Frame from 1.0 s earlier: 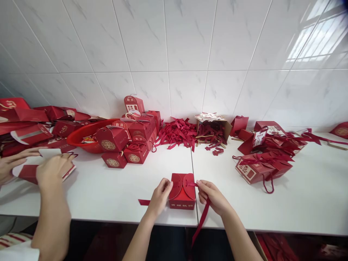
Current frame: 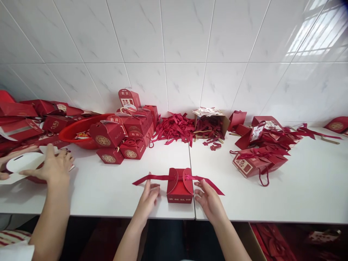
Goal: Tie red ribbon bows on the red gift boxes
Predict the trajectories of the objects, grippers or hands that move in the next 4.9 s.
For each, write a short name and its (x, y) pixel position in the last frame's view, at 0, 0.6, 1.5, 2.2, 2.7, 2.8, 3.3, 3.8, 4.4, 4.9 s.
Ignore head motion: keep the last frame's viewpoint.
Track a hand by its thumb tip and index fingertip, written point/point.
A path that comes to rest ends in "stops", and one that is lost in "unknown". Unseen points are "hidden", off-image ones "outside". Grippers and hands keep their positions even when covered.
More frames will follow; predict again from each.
red gift box with gold lettering: (180, 186) (180, 186) (180, 186) (180, 186) (180, 186) (180, 186) (180, 186) (180, 186) (180, 186) (192, 195)
red satin ribbon: (182, 178) (183, 173) (192, 177) (189, 179) (190, 156) (189, 157) (186, 166) (186, 165) (192, 184) (191, 186)
right hand: (202, 179)/(198, 184) (217, 169)/(216, 169) (228, 135)/(212, 134) (228, 138)/(225, 139) (188, 162)/(184, 161) (188, 165)/(184, 165) (201, 163)/(187, 162) (201, 166)/(188, 159) (236, 182)/(239, 176) (196, 196)/(195, 174)

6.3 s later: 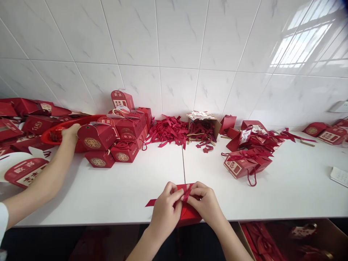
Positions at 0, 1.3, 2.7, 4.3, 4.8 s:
red gift box with gold lettering: (188, 205) (186, 207) (245, 150) (245, 153) (245, 153)
red satin ribbon: (186, 194) (183, 199) (249, 143) (248, 146) (248, 146)
red gift box with cord handles: (125, 151) (125, 151) (125, 151) (158, 183) (172, 193)
left hand: (181, 196)/(188, 200) (175, 194)/(170, 205) (164, 196)/(166, 184) (156, 194)/(144, 174) (158, 192)/(164, 176)
right hand: (185, 196)/(186, 203) (199, 196)/(200, 199) (238, 149)/(247, 144) (221, 223)/(222, 224) unknown

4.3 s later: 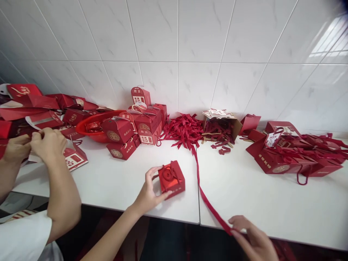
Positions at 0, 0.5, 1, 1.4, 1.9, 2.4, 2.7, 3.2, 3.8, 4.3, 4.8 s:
red gift box with cord handles: (171, 180) (185, 192) (185, 192) (186, 191) (188, 191) (187, 192) (185, 193) (185, 192) (189, 195) stops
red satin ribbon: (206, 199) (211, 204) (217, 210) (224, 216) (216, 210) (213, 210) (206, 208) (203, 193) (187, 199) (181, 183) (191, 186)
left hand: (169, 190)/(159, 169) (171, 189)/(177, 173) (170, 179)/(173, 174) (185, 201)/(188, 198) (186, 192)/(190, 178) (186, 180)/(188, 183) (182, 174)/(184, 178) (173, 185)/(174, 177) (174, 187)/(173, 179) (149, 181)/(146, 186) (180, 182)/(176, 189)

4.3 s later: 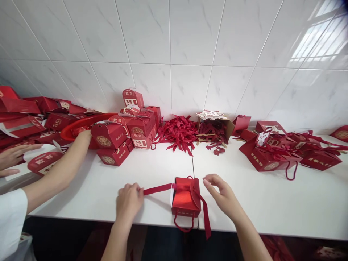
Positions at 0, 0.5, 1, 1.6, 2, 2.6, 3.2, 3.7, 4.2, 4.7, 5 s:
red satin ribbon: (178, 187) (189, 189) (190, 186) (187, 189) (188, 187) (188, 187) (189, 187) (191, 157) (188, 178) (192, 171) (185, 187)
left hand: (144, 188)/(142, 193) (177, 186)/(173, 194) (175, 181)/(166, 191) (168, 205)/(172, 208) (165, 190)/(164, 179) (154, 184)/(155, 177) (178, 161)/(176, 158) (188, 163)/(190, 168) (183, 167)/(182, 163) (168, 169)/(166, 164) (144, 192)/(144, 193)
right hand: (204, 180)/(204, 184) (201, 193)/(203, 202) (213, 185)/(219, 190) (204, 209)/(211, 218) (210, 188)/(203, 189) (225, 185)/(222, 185) (213, 157)/(208, 157) (198, 160)/(194, 159) (203, 176)/(191, 177) (228, 171)/(221, 165) (240, 196)/(238, 192)

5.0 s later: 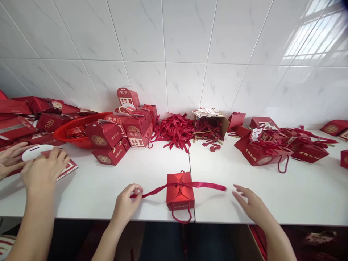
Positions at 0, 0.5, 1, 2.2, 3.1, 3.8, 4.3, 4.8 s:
red gift box with cord handles: (180, 191) (182, 192) (186, 194) (185, 204) (182, 202) (248, 155) (257, 150) (260, 153)
red satin ribbon: (181, 184) (181, 185) (185, 189) (184, 197) (182, 192) (251, 148) (262, 144) (266, 147)
red gift box with rounded flaps: (59, 164) (59, 164) (59, 164) (59, 164) (59, 164) (59, 164) (139, 141) (168, 152)
left hand: (141, 190)/(141, 191) (175, 182)/(169, 180) (169, 194)/(168, 200) (179, 197)/(185, 201) (170, 190)/(168, 196) (177, 202)/(176, 189) (142, 153)/(123, 140) (159, 164)/(153, 149)
right hand: (235, 190)/(233, 187) (190, 181)/(189, 171) (204, 189)/(212, 200) (193, 201)/(192, 202) (199, 203)/(198, 187) (241, 157)/(262, 151) (244, 160)/(266, 152) (229, 166)/(237, 154)

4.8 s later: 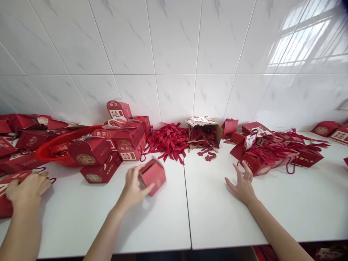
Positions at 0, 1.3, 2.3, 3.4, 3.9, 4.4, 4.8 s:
red gift box with rounded flaps: (153, 176) (177, 213) (180, 211) (180, 213) (180, 215) (181, 217) (181, 223)
red satin ribbon: hidden hidden (241, 233) (246, 228) (246, 228) (213, 239) (195, 234)
left hand: (151, 181)/(144, 164) (173, 194)/(164, 184) (175, 195)/(166, 183) (177, 198)/(168, 185) (177, 198)/(168, 184) (177, 197)/(168, 190) (176, 200)/(170, 194)

